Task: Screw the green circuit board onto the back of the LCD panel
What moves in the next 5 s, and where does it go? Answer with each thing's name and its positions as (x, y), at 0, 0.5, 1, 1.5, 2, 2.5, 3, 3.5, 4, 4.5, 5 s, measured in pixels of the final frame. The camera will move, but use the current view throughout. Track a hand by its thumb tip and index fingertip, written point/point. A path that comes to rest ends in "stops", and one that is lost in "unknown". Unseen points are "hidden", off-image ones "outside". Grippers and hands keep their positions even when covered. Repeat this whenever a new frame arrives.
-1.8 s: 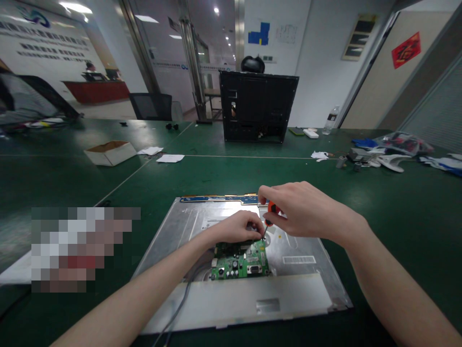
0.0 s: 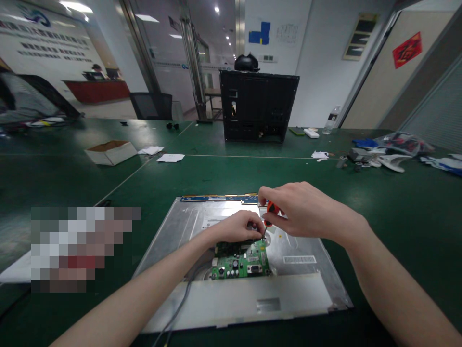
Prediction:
right hand: (267, 213)/(266, 211) (273, 220)/(267, 217) (264, 213)/(267, 211) (270, 216)/(265, 214) (267, 213)/(266, 210) (270, 215)/(264, 212) (270, 218)/(263, 212) (265, 214)/(265, 210) (270, 216)/(264, 213) (271, 217)/(263, 213) (266, 212)/(266, 210)

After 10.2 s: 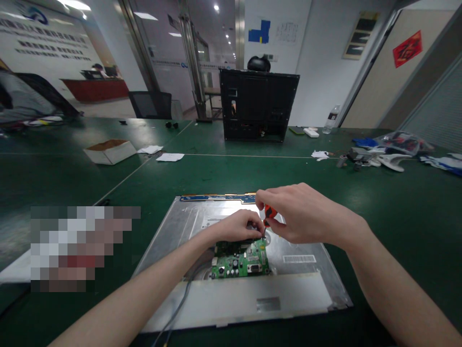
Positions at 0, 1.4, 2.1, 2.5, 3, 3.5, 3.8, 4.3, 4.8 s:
right hand: (270, 219)/(264, 215) (268, 215)/(263, 211) (267, 213)/(265, 209) (263, 212)/(265, 211) (267, 215)/(265, 211) (267, 212)/(265, 209) (264, 217)/(264, 211) (268, 217)/(263, 211) (263, 213)/(265, 212)

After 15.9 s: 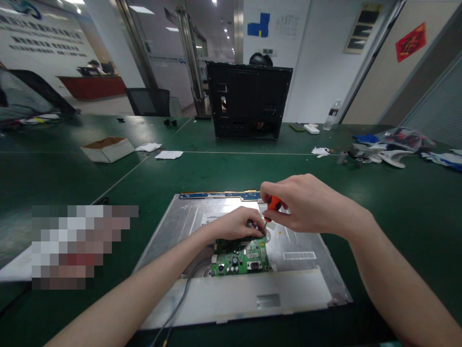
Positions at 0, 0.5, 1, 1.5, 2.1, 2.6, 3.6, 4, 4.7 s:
orange and black screwdriver: (273, 206) (284, 192) (281, 194) (291, 187) (293, 187) (285, 192) stops
left hand: (264, 237)/(265, 236) (241, 207)/(242, 206) (218, 218)/(218, 218) (247, 250)/(254, 255) (266, 266)/(269, 273) (257, 271)/(265, 277) (258, 271)/(266, 275) (261, 264)/(264, 272) (261, 270)/(264, 270)
right hand: (268, 212)/(268, 207) (279, 195)/(281, 190) (276, 197)/(278, 192) (287, 192)/(289, 185) (289, 192)/(289, 186) (282, 196)/(282, 190) stops

